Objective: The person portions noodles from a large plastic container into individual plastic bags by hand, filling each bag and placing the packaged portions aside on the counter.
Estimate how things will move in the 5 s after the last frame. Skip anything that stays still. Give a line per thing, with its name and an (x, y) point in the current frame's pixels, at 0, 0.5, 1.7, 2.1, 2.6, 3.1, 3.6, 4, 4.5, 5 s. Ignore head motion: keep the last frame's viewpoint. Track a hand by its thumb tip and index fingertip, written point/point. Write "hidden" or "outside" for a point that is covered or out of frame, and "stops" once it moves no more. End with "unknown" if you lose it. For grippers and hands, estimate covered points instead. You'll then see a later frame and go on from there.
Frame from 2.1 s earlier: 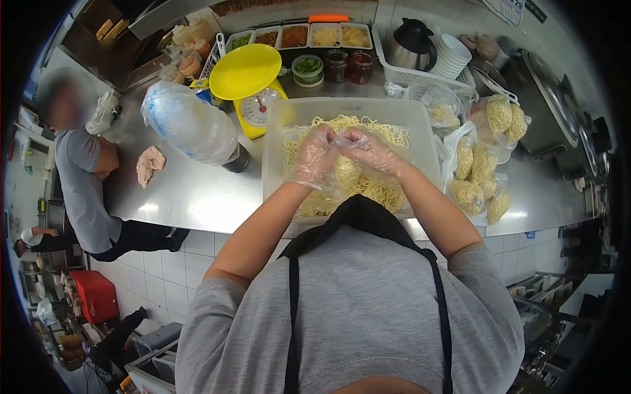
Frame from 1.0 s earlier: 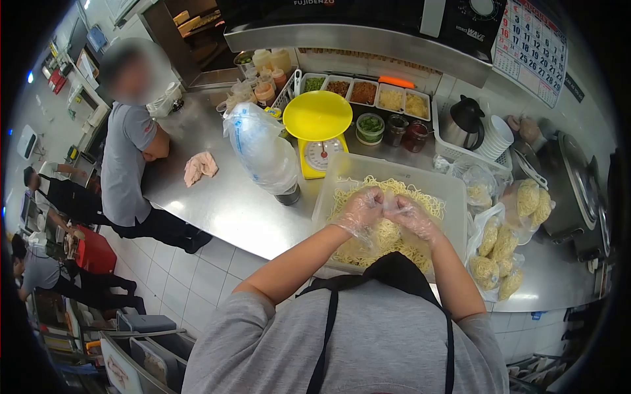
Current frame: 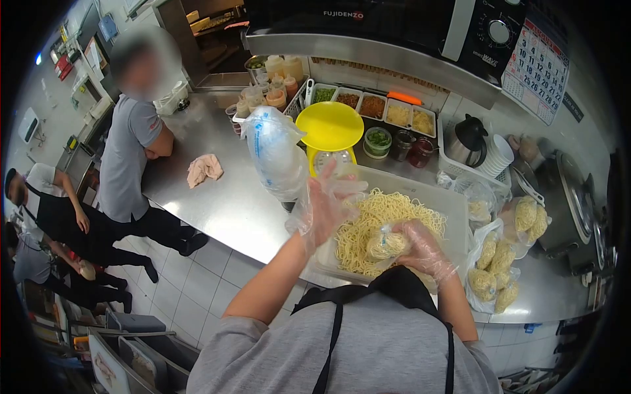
tied bag of noodles: (388, 245) (501, 231) (520, 264) stops
clear plastic bag: hidden hidden hidden hidden hidden hidden hidden (274, 137) (263, 60) (388, 212)
left hand: (309, 178)/(340, 167) (374, 241)/(379, 221) (373, 248)/(380, 231) (373, 248)/(382, 231) (385, 237)/(382, 194) (405, 180)/(353, 130) (397, 159)/(351, 104) (300, 146)/(303, 121) (233, 48)/(222, 45) (352, 152)/(353, 153)
right hand: (396, 262)/(398, 231) (496, 250)/(513, 230) (525, 265)/(530, 268) (521, 262)/(531, 263) (526, 250)/(535, 249) (373, 233)/(373, 224) (359, 237)/(364, 232) (395, 229)/(402, 229) (395, 228)/(402, 221) (438, 214)/(437, 180)

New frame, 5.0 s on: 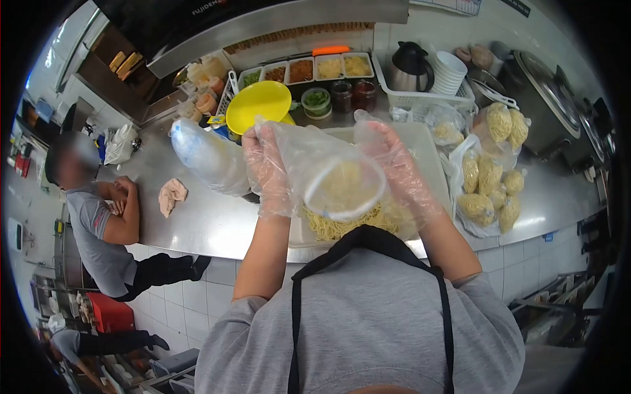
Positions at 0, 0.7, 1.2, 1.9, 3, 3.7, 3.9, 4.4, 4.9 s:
clear plastic bag: (325, 169) (336, 119) (308, 146) (315, 160) (344, 173) (338, 156) (346, 158) (345, 174) (325, 129)
handful of yellow noodles: hidden hidden hidden (348, 179) (350, 192) (345, 157) (349, 154) (347, 165) (356, 151)
left hand: (262, 126)/(267, 126) (304, 130)/(293, 95) (283, 161)/(289, 141) (297, 174)/(294, 151) (343, 181)/(345, 149) (335, 163)/(330, 125) (349, 164)/(337, 131) (353, 181)/(351, 155) (321, 120)/(328, 102)
right hand: (375, 153)/(370, 117) (376, 131)/(368, 103) (351, 179)/(344, 154) (359, 189)/(349, 161) (357, 189)/(349, 175) (344, 176)/(349, 150) (358, 179)/(369, 129) (351, 178)/(346, 158) (389, 195)/(381, 176)

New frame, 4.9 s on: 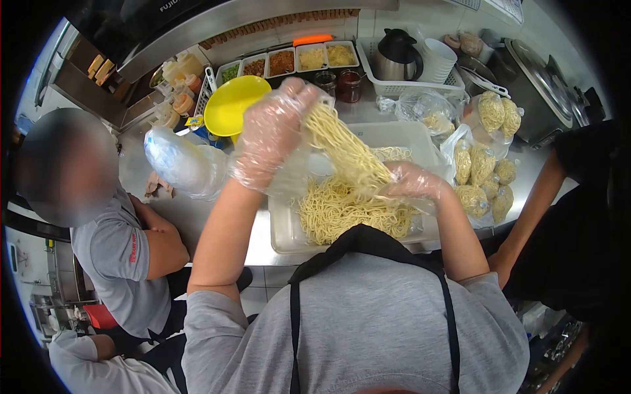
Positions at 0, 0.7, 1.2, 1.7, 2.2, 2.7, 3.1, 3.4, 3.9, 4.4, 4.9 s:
clear plastic bag: (311, 128) (331, 185) (325, 185) (324, 184) (316, 179) (321, 186) (311, 179) (316, 181) (314, 185) (313, 171) (242, 100)
handful of yellow noodles: (345, 150) (348, 168) (332, 169) (321, 164) (318, 177) (327, 175) (310, 174) (316, 181) (316, 187) (316, 182) (247, 101)
left hand: (305, 118)/(314, 99) (332, 179)/(332, 146) (317, 178)/(315, 161) (313, 183)/(315, 164) (317, 173)/(313, 155) (304, 185)/(306, 151) (301, 184)/(294, 149) (303, 185)/(296, 149) (303, 188)/(292, 154) (296, 164)/(288, 126) (218, 79)/(196, 73)
right hand: (381, 194)/(371, 173) (368, 171)/(359, 140) (352, 178)/(346, 148) (344, 61)/(310, 9) (332, 198)/(312, 142) (344, 152)/(334, 135) (322, 193)/(307, 146) (343, 155)/(333, 140) (303, 157)/(305, 138) (372, 139)/(368, 136) (370, 174)/(376, 170)

